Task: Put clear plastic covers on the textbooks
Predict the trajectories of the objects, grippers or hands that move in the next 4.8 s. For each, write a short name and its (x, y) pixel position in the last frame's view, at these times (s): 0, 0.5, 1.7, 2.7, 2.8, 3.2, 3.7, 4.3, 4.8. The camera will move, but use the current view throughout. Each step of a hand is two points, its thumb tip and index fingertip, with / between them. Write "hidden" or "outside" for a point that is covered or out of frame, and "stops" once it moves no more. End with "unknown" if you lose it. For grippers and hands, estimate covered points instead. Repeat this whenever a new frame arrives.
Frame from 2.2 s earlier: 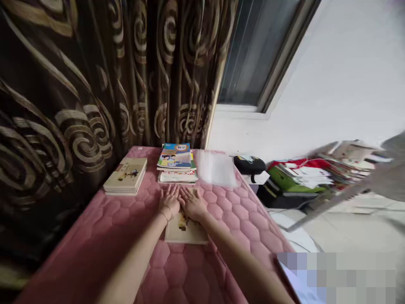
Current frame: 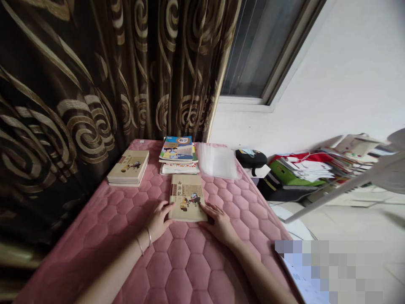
left hand: (171, 218)/(176, 203) (166, 218)/(172, 206) (168, 217)/(173, 213) (177, 218)/(179, 216) (170, 217)/(173, 214) (168, 218)/(171, 213) (170, 219)/(174, 210) (158, 209)/(161, 198) (160, 184)/(163, 185)
right hand: (201, 222)/(200, 203) (205, 222)/(202, 207) (205, 220)/(200, 212) (193, 218)/(192, 212) (202, 219)/(199, 212) (206, 220)/(201, 211) (192, 179)/(191, 177) (204, 187)/(204, 184) (207, 199)/(209, 197)

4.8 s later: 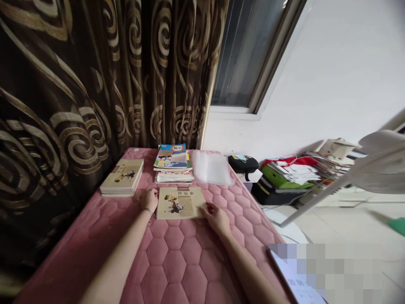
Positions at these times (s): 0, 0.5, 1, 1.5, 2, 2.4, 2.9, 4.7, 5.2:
left hand: (155, 194)/(158, 195) (161, 212)/(160, 211) (159, 216)/(158, 209) (176, 218)/(176, 216) (157, 217)/(163, 212) (158, 216)/(162, 213) (180, 217)/(166, 207) (157, 204)/(156, 201) (160, 201)/(162, 203)
right hand: (202, 207)/(203, 204) (206, 207)/(202, 207) (206, 207)/(204, 204) (187, 215)/(190, 210) (207, 215)/(203, 210) (207, 216)/(203, 211) (187, 215)/(198, 209) unknown

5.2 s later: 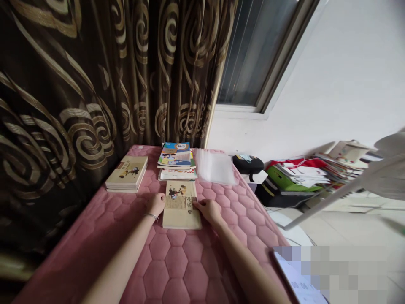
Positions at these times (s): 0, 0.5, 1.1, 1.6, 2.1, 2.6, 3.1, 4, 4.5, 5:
left hand: (163, 198)/(165, 200) (165, 205)/(167, 201) (176, 227)/(176, 224) (161, 225)/(166, 224) (174, 229)/(170, 216) (164, 225)/(169, 222) (170, 231)/(168, 225) (155, 198)/(158, 196) (160, 199)/(158, 193) (166, 205)/(171, 204)
right hand: (195, 202)/(198, 209) (197, 202)/(196, 207) (186, 228)/(189, 217) (201, 227)/(195, 221) (189, 230)/(191, 220) (196, 226)/(192, 221) (191, 202)/(188, 200) (202, 195)/(204, 200) (203, 196)/(203, 200) (204, 198)/(205, 199)

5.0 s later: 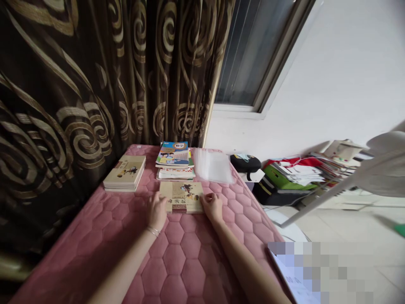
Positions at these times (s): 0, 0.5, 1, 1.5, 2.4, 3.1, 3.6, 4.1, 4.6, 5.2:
beige illustrated book: (182, 197) (182, 197) (181, 197) (181, 197) (182, 197) (181, 197) (181, 196) (182, 198) (183, 207) (184, 202)
left hand: (164, 203)/(170, 202) (176, 211)/(180, 209) (158, 212)/(161, 208) (177, 212)/(164, 205) (158, 211)/(162, 208) (165, 211)/(164, 210) (158, 210)/(161, 209) (164, 218)/(165, 209) (168, 212)/(168, 208) (171, 193)/(169, 197)
right hand: (202, 196)/(203, 198) (188, 211)/(190, 209) (206, 211)/(205, 209) (189, 212)/(197, 205) (206, 210)/(203, 210) (198, 210)/(199, 206) (206, 209)/(201, 208) (183, 189)/(184, 184) (188, 195)/(194, 198) (194, 198)/(197, 205)

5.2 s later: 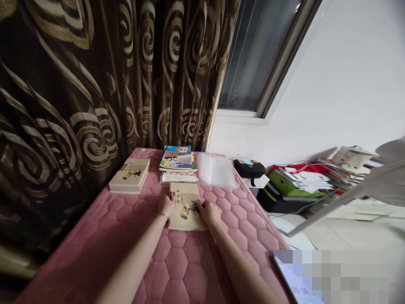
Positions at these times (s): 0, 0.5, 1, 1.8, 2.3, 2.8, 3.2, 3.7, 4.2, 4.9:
beige illustrated book: (187, 205) (186, 202) (188, 204) (193, 192) (191, 196) (180, 223) (178, 209) (178, 206) stops
right hand: (197, 201)/(200, 209) (199, 198)/(197, 204) (197, 193)/(197, 203) (205, 199)/(203, 198) (206, 200)/(202, 198) (191, 216)/(193, 221) (175, 233)/(174, 237) (216, 215)/(212, 217) (211, 221)/(206, 219) (213, 218)/(206, 223)

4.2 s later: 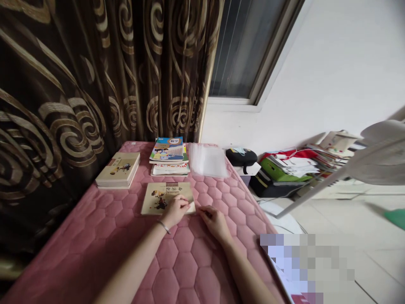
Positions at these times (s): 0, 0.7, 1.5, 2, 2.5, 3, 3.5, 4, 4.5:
right hand: (200, 211)/(196, 209) (203, 209)/(196, 213) (199, 211)/(192, 212) (198, 210)/(195, 212) (196, 206)/(191, 204) (190, 198)/(190, 196) (187, 196)/(188, 197) (202, 212)/(193, 210) (202, 212)/(195, 212)

